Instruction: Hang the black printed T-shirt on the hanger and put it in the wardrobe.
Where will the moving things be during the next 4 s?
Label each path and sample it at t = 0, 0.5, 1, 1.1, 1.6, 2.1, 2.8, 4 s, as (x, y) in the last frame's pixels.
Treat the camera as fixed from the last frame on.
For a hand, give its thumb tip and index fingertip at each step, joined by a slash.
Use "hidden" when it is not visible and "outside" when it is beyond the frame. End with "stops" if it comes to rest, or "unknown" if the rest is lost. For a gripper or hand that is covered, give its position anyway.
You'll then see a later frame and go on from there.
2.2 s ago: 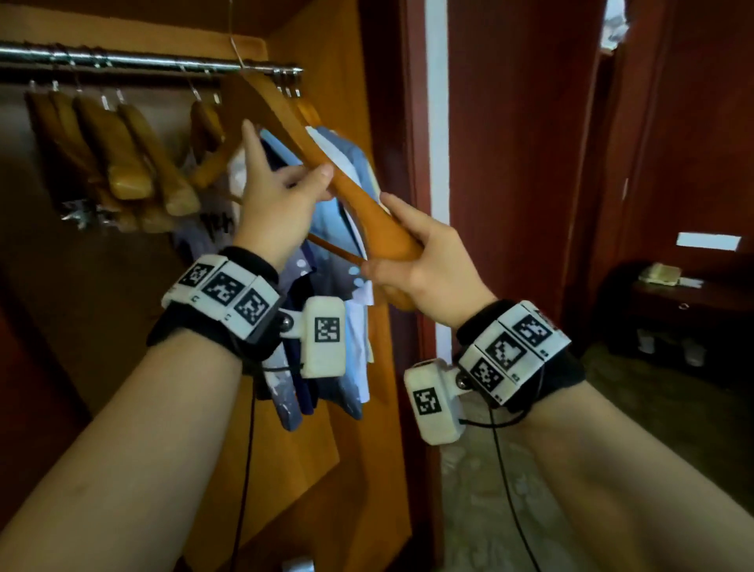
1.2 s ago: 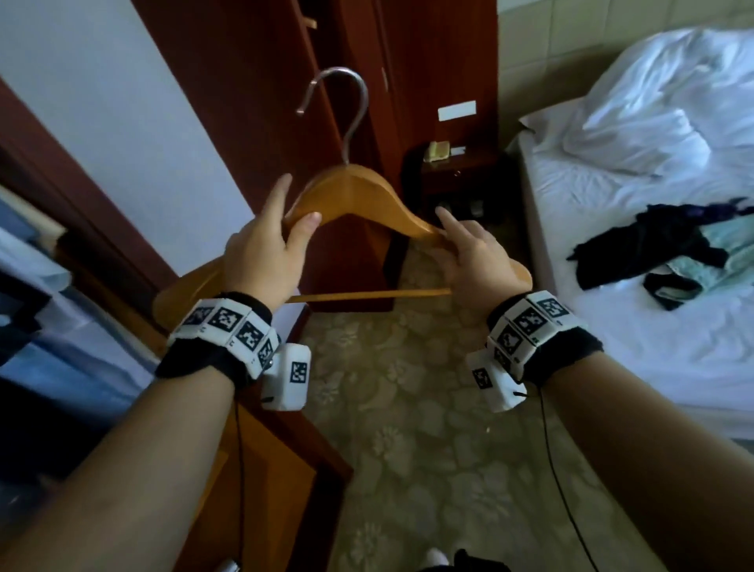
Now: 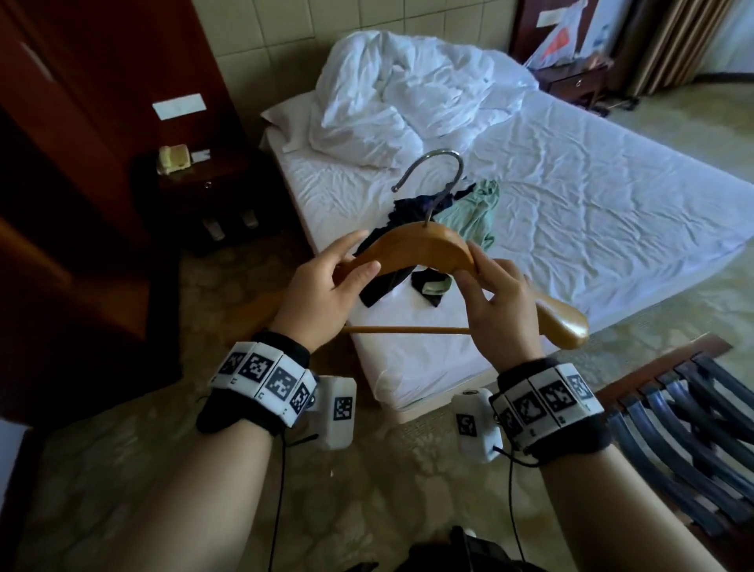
wooden hanger with metal hook: (418, 250) (501, 163) (524, 88) (524, 82) (553, 55) (541, 79) (475, 160) (457, 196)
black printed T-shirt: (386, 269) (386, 269) (386, 269) (386, 269) (386, 269) (386, 269) (386, 269) (397, 252)
left hand: (372, 262)/(364, 232) (463, 168)/(453, 146) (492, 92)/(487, 75) (493, 85)/(489, 69) (527, 57)/(519, 46) (526, 83)/(512, 77) (465, 161)/(444, 157) (412, 213)/(406, 218)
right hand: (461, 271)/(464, 241) (540, 177)/(542, 144) (551, 100)/(555, 69) (550, 95)/(554, 65) (577, 64)/(580, 35) (549, 78)/(546, 59) (475, 157)/(466, 149) (458, 203)/(457, 195)

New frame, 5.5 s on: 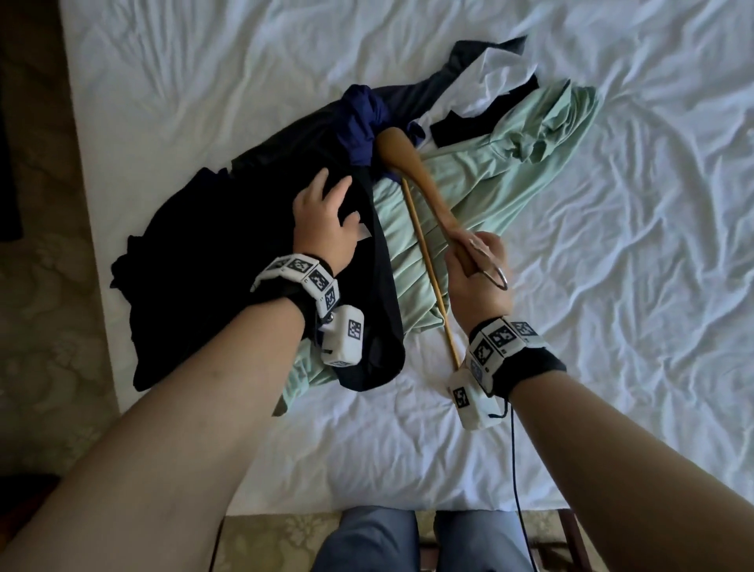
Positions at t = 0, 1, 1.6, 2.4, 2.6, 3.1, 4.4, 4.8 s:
black printed T-shirt: (259, 259) (294, 264) (312, 283) hidden hidden hidden hidden hidden
left hand: (352, 217)/(346, 182) (356, 210)/(352, 205) (373, 178)/(368, 183) unknown
right hand: (447, 250)/(446, 237) (447, 249)/(443, 233) (429, 251)/(424, 235) unknown

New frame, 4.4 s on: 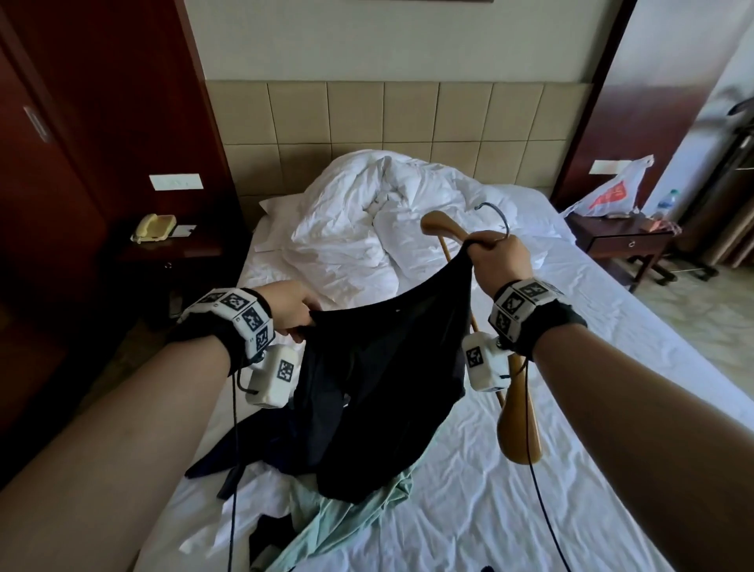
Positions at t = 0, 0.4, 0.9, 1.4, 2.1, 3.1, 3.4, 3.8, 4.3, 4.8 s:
wooden hanger with metal hook: (483, 265) (493, 205) (512, 218) (465, 303) (490, 279) (529, 307) (538, 299) (553, 259) (591, 143) (540, 148)
black printed T-shirt: (379, 383) (464, 383) (486, 330) (420, 327) (415, 358) (468, 380) (492, 356) (460, 393) (431, 374) (408, 323)
left hand: (317, 319)/(323, 324) (454, 225)/(439, 210) (471, 190)/(477, 195) (409, 156)/(424, 161) (353, 274)/(369, 286) (420, 324)/(416, 335) (425, 272)/(440, 276) (454, 252)/(449, 254) (409, 208)/(428, 219) (382, 136)/(407, 124)
right hand: (472, 246)/(461, 247) (474, 203)/(458, 191) (482, 212)/(485, 203) (439, 283)/(434, 280) (476, 263)/(467, 261) (514, 297)/(503, 296) (526, 292)/(521, 292) (541, 254)/(535, 248) (633, 116)/(611, 95) (558, 135)/(553, 102)

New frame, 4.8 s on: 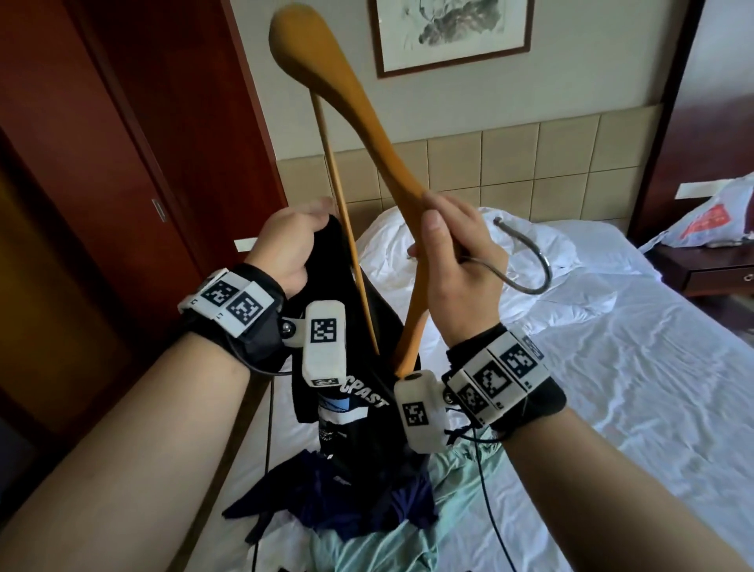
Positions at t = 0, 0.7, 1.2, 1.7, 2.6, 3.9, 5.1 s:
wooden hanger with metal hook: (418, 224) (442, 270) (446, 309) (435, 313) (425, 308) (427, 294) (380, 253)
black printed T-shirt: (353, 383) (369, 397) (379, 395) (393, 410) (423, 437) (424, 416) (400, 376)
left hand: (323, 216)/(343, 204) (316, 235)/(337, 223) (270, 250)/(272, 238) (281, 272)/(281, 265) (404, 324)/(398, 311) (394, 318)/(378, 328) (343, 279)/(333, 277)
right hand: (431, 212)/(423, 183) (449, 250)/(437, 243) (455, 298)/(446, 291) (440, 310)/(435, 298) (387, 294)/(392, 301) (506, 305)/(502, 311) (497, 292)/(514, 243)

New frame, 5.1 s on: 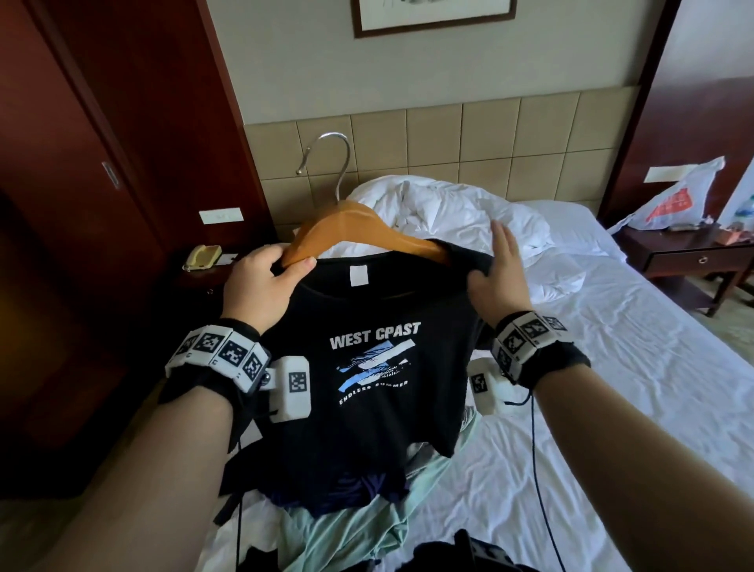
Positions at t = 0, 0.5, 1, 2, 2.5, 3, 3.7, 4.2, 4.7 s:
wooden hanger with metal hook: (351, 226) (410, 242) (438, 278) (419, 244) (393, 219) (397, 224) (403, 214) (401, 222) (378, 265)
black printed T-shirt: (371, 360) (409, 386) (437, 425) (422, 401) (393, 388) (399, 384) (417, 393) (413, 398) (375, 419)
left hand: (310, 255)/(300, 253) (323, 260)/(328, 279) (338, 317)/(342, 320) (360, 295)/(345, 261) (350, 246)/(344, 219) (353, 251)/(350, 221) (357, 245)/(352, 228) (299, 285)/(305, 301) (298, 313)/(293, 296)
right hand: (475, 272)/(494, 220) (416, 257)/(432, 214) (449, 293)/(467, 241) (430, 261)/(448, 202) (492, 271)/(493, 273) (472, 228)/(466, 244) (422, 236)/(450, 168) (419, 246)/(440, 181) (396, 287)/(416, 227)

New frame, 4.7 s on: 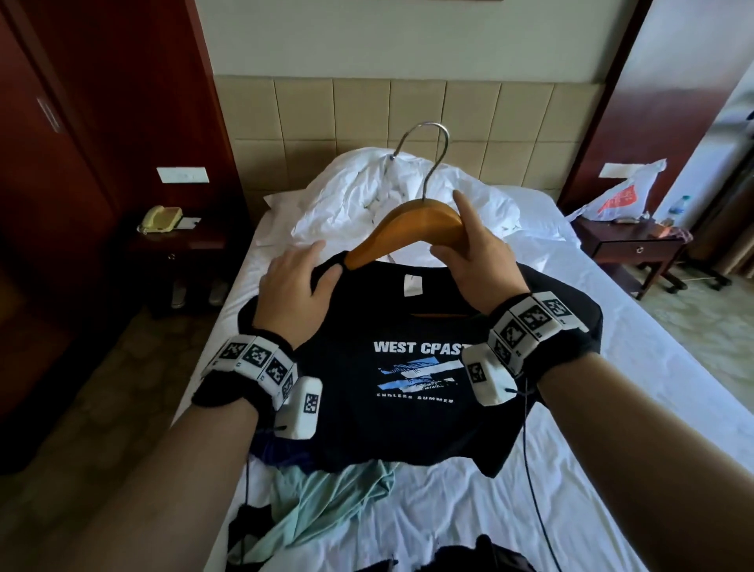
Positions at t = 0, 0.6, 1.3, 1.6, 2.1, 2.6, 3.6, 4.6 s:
wooden hanger with metal hook: (419, 224) (384, 297) (233, 418) (75, 482) outside hidden hidden hidden
black printed T-shirt: (412, 368) (404, 427) outside outside outside hidden hidden hidden
left hand: (340, 267)/(327, 252) (364, 320)/(334, 287) (207, 475)/(139, 433) (32, 555)/outside unknown
right hand: (436, 246)/(458, 190) (410, 317)/(419, 266) (285, 426)/(271, 363) (146, 482)/(136, 407) outside unknown

